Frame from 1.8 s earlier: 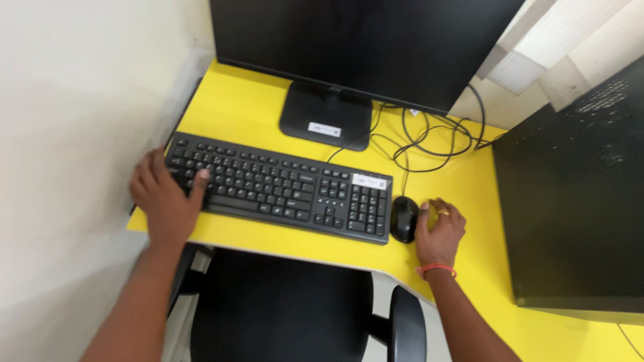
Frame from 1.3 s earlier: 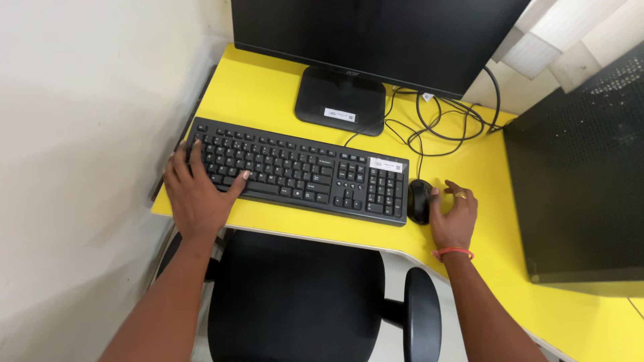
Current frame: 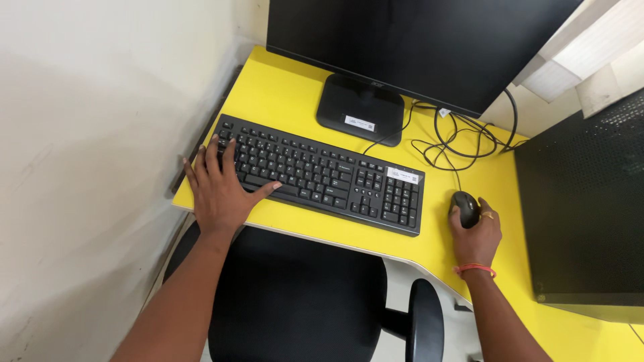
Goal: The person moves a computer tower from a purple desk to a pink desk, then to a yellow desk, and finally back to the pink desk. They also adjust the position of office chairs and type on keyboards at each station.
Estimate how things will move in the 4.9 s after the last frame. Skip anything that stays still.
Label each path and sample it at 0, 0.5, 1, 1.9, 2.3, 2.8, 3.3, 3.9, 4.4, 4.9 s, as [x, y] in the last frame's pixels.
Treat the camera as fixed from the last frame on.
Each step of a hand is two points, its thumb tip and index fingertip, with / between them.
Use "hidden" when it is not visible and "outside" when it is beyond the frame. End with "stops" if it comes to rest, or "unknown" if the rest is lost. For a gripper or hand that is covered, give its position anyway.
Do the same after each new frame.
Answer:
black keyboard with white label: [316, 175] [322, 172] [333, 173] [334, 163] [337, 162] [337, 159] stops
black wired mouse: [464, 209] [463, 205] [470, 209] [461, 210] [462, 208] [461, 205] [459, 202] [458, 186] stops
left hand: [278, 187]/[228, 143] [278, 199]/[233, 144] [280, 199]/[224, 136] [295, 189]/[243, 132] [296, 187]/[241, 133] [297, 185]/[244, 136] stops
right hand: [455, 208]/[479, 200] [450, 207]/[476, 199] [450, 210]/[477, 200] [446, 213]/[472, 201] [448, 212]/[473, 200] [449, 208]/[474, 197] [450, 205]/[474, 195] [448, 191]/[473, 180] [447, 192]/[472, 182] [444, 192]/[468, 183]

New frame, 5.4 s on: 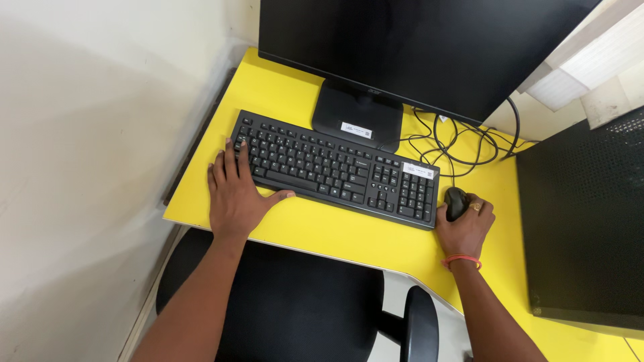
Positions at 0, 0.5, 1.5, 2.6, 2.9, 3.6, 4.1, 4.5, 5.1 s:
black keyboard with white label: [334, 170] [331, 170] [323, 165] [294, 166] stops
black wired mouse: [455, 203] [454, 205] [446, 201] [413, 198] stops
black mesh-back office chair: [296, 320] [296, 320] [296, 320] [296, 320] [296, 320] outside outside outside outside
left hand: [294, 196]/[239, 146] [293, 197]/[239, 147] [281, 188]/[241, 145] outside/[322, 321] outside/[252, 324] outside outside outside outside
right hand: [444, 206]/[467, 197] [441, 206]/[464, 199] [431, 202]/[460, 194] [418, 321]/[429, 290] [425, 347]/[429, 319] outside outside outside outside

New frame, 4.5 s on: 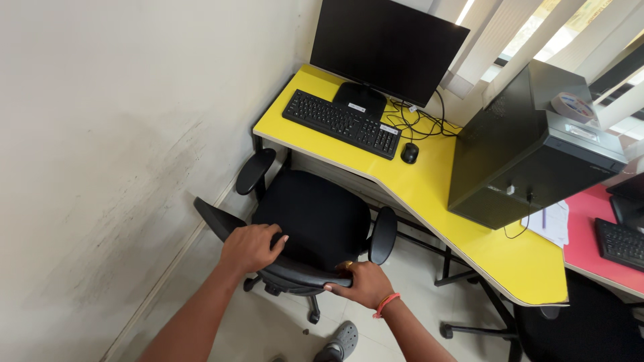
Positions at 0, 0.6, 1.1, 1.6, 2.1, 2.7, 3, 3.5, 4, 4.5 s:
black mesh-back office chair: [307, 227] [308, 223] [316, 237] [335, 243] [352, 245] [352, 245] hidden hidden hidden hidden
black mesh-back office chair: [582, 330] [582, 330] [582, 330] [582, 330] [582, 330] [582, 330] [597, 344] [610, 346] outside outside
left hand: [285, 238]/[275, 234] [278, 249]/[270, 244] [288, 258]/[272, 254] [285, 262]/[268, 253] [402, 282]/[380, 267] outside outside outside outside outside
right hand: [325, 287]/[340, 270] [323, 295]/[339, 276] [327, 309]/[342, 287] [376, 320]/[378, 295] outside outside outside outside outside outside

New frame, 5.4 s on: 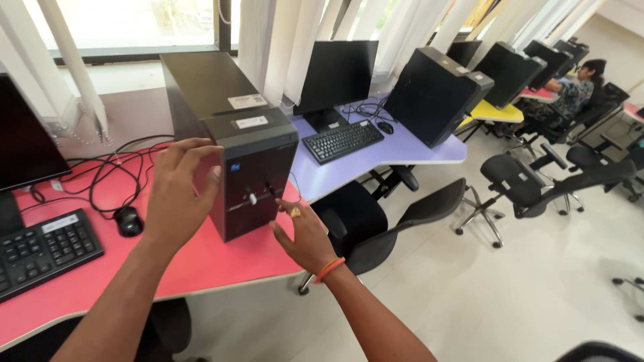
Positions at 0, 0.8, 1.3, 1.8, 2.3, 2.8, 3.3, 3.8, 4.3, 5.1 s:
left hand: [217, 171]/[216, 148] [239, 128]/[219, 114] [229, 107]/[215, 106] [233, 105]/[223, 114] [224, 104]/[216, 114] stops
right hand: [273, 227]/[279, 203] [296, 167]/[294, 142] [248, 111]/[249, 103] [243, 111]/[242, 114] [233, 105]/[238, 111] stops

